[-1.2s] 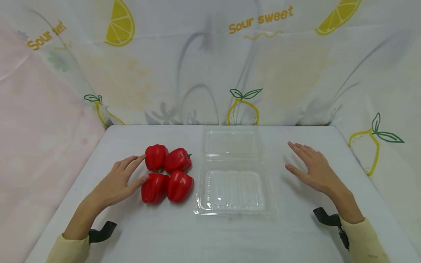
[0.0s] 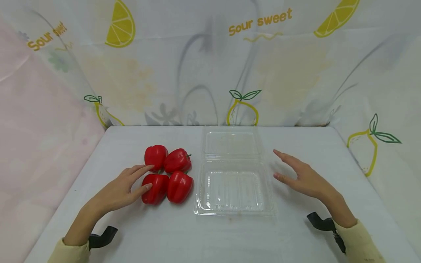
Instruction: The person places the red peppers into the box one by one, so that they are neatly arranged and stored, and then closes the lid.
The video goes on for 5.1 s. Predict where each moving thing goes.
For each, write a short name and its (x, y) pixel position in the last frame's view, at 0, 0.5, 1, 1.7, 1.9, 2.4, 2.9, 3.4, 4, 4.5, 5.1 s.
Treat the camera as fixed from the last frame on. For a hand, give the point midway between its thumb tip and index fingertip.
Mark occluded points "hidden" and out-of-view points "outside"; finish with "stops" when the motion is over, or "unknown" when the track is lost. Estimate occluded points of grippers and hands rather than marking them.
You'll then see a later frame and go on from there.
left hand: (148, 179) (150, 183) (151, 184) (151, 184) (151, 184) (149, 183) (148, 184) (147, 188) (147, 187) (148, 188) (144, 188)
right hand: (272, 165) (268, 169) (265, 173) (264, 176) stops

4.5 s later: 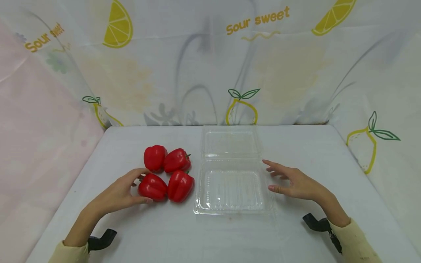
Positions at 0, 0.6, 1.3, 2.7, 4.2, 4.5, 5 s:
red bell pepper: (153, 188) (150, 187) (153, 183) (197, 176) (237, 186) (242, 188) (247, 193)
left hand: (147, 188) (143, 189) (147, 184) (193, 179) (232, 190) (236, 193) (242, 195)

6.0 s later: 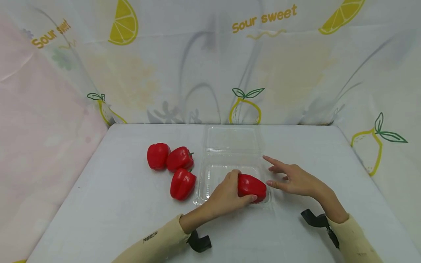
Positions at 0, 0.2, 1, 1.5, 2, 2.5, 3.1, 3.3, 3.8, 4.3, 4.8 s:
left hand: (246, 189) (246, 189) (242, 187) (229, 179) (206, 174) (187, 174) (181, 179) (180, 180) (177, 184) (174, 186) (171, 187)

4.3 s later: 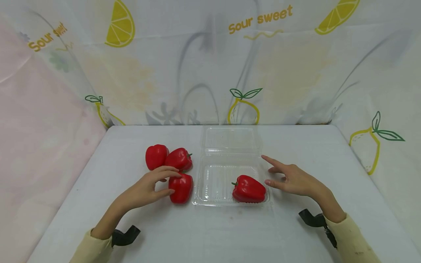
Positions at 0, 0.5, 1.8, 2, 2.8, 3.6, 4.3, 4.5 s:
red bell pepper: (180, 188) (178, 189) (179, 189) (179, 189) (178, 189) (175, 184) (181, 180) (184, 178)
left hand: (172, 187) (169, 188) (168, 191) (168, 193) (169, 189) (167, 184) (173, 180) (177, 178)

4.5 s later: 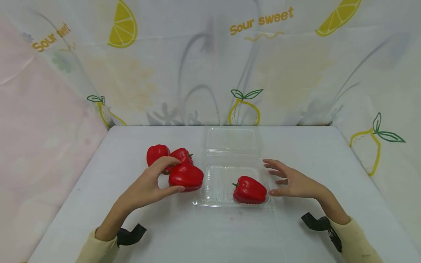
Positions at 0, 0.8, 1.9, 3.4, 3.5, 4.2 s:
red bell pepper: (186, 178) (203, 175) (217, 183) (218, 188) stops
left hand: (178, 178) (195, 176) (210, 186) (211, 190) (211, 190) (205, 186)

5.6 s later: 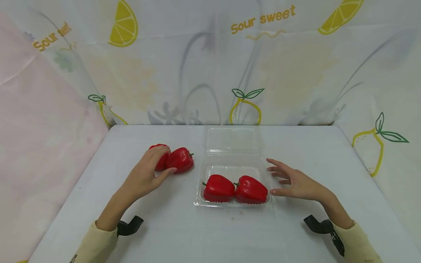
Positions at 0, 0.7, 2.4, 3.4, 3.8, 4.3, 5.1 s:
left hand: (168, 162) (158, 158) (153, 160) (152, 159) (149, 159) (145, 157) (143, 157)

